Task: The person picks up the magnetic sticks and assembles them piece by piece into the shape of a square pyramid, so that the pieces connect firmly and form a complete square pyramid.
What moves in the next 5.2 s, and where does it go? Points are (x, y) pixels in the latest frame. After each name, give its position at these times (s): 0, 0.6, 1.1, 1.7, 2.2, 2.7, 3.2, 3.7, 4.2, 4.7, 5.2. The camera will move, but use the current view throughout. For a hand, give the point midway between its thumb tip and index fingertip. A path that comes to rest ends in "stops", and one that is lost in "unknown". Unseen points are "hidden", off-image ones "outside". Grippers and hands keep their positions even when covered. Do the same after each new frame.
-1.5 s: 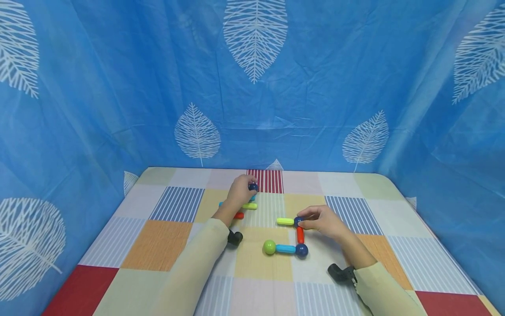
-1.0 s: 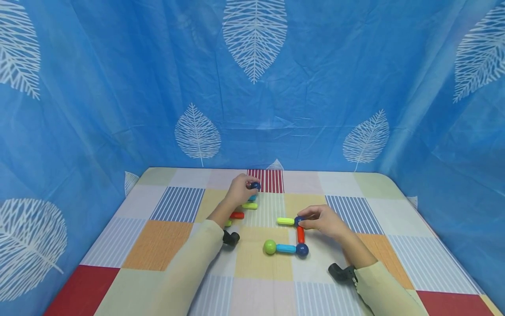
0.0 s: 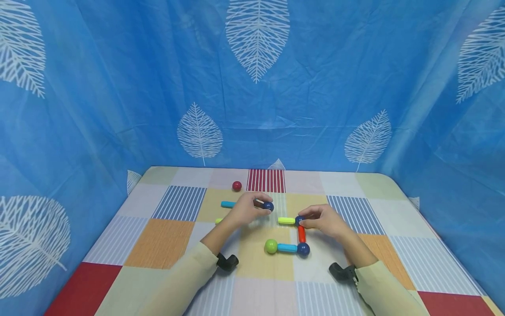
dark blue magnetic ball: (268, 207) (272, 220) stops
yellow-green magnetic stick: (220, 221) (220, 221) (220, 221) (220, 221) (220, 221) (220, 221) (226, 223) (236, 223) (246, 226) (255, 230) (265, 231)
left hand: (273, 208) (276, 221) (275, 221) (263, 218) (243, 221) (230, 224) (231, 225) (241, 224) (253, 224) (262, 226) (271, 229)

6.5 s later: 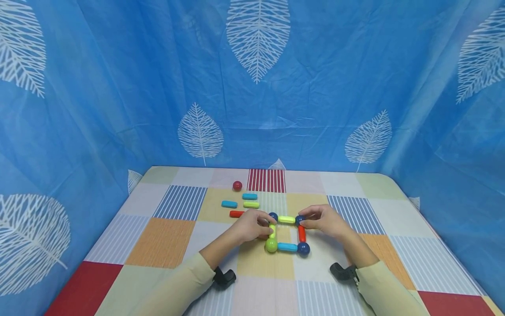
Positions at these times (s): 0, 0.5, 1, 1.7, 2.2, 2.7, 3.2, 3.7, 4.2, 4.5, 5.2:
red magnetic stick: (237, 213) (237, 213) (237, 213) (237, 213) (241, 214) (242, 214) (250, 212) (258, 216) (266, 222) (271, 230) (274, 236)
left hand: (277, 230) (273, 229) (254, 214) (245, 213) (245, 216) (245, 217) (255, 215) (262, 219) (270, 225) (275, 232) (278, 238)

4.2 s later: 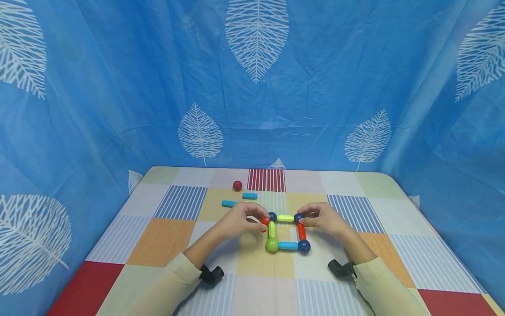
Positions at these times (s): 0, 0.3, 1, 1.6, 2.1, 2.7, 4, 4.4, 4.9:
dark blue magnetic ball: (271, 218) (271, 218) (271, 218) (272, 217) (268, 218) (262, 226) stops
red magnetic stick: (266, 221) (270, 229) (273, 235) (273, 236) (276, 237) (285, 240) stops
left hand: (270, 224) (275, 231) (278, 237) (274, 218) (273, 220) (265, 229) (241, 204) stops
right hand: (301, 219) (300, 219) (300, 219) (302, 239) (302, 244) (303, 230) stops

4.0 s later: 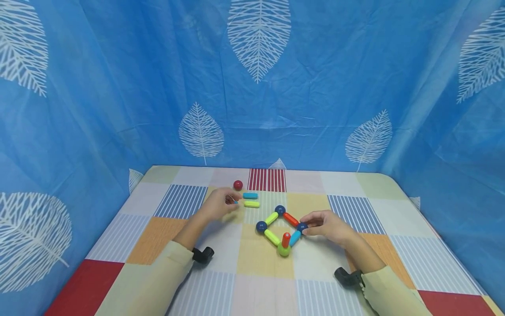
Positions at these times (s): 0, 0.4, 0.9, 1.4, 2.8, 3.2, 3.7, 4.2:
light blue magnetic stick: (230, 203) (230, 203) (232, 203) (232, 203) (250, 205) (254, 208) (259, 212) (263, 216)
left hand: (241, 204) (240, 202) (238, 204) (238, 204) (254, 208) (257, 211) (262, 215) (266, 219)

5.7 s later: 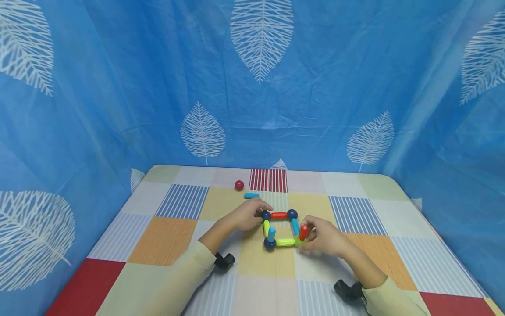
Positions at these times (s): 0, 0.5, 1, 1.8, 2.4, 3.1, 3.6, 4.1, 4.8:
red magnetic stick: (303, 233) (303, 220) stops
left hand: (269, 216) (264, 224) (262, 224) (260, 203) (260, 204) (261, 208) stops
right hand: (302, 243) (302, 231) stops

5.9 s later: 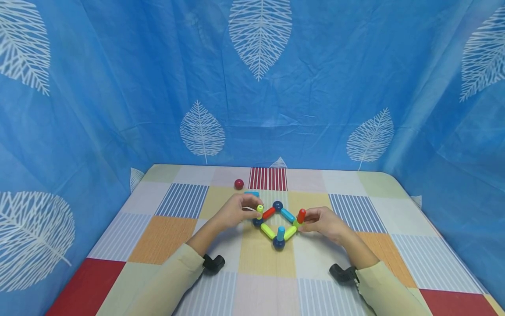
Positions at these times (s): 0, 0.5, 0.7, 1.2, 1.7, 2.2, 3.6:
dark blue magnetic ball: (279, 244) (280, 244) (291, 244) (293, 243) (298, 231) (296, 219) (296, 219)
yellow-green magnetic stick: (290, 233) (291, 232) (295, 226) (296, 225) (293, 219) (285, 210) (286, 210)
red magnetic stick: (301, 216) (301, 215) (300, 209) (299, 209) (290, 199) (276, 194) (277, 194)
light blue magnetic stick: (281, 233) (282, 233) (294, 233) (296, 234) (301, 223) (299, 210) (298, 210)
yellow-green magnetic stick: (260, 212) (260, 212) (264, 222) (265, 224) (272, 227) (282, 227) (280, 228)
left hand: (264, 212) (262, 218) (263, 223) (269, 207) (266, 208) (262, 219) (255, 199)
right hand: (300, 227) (300, 225) (302, 220) (302, 245) (299, 234) (300, 220) (298, 220)

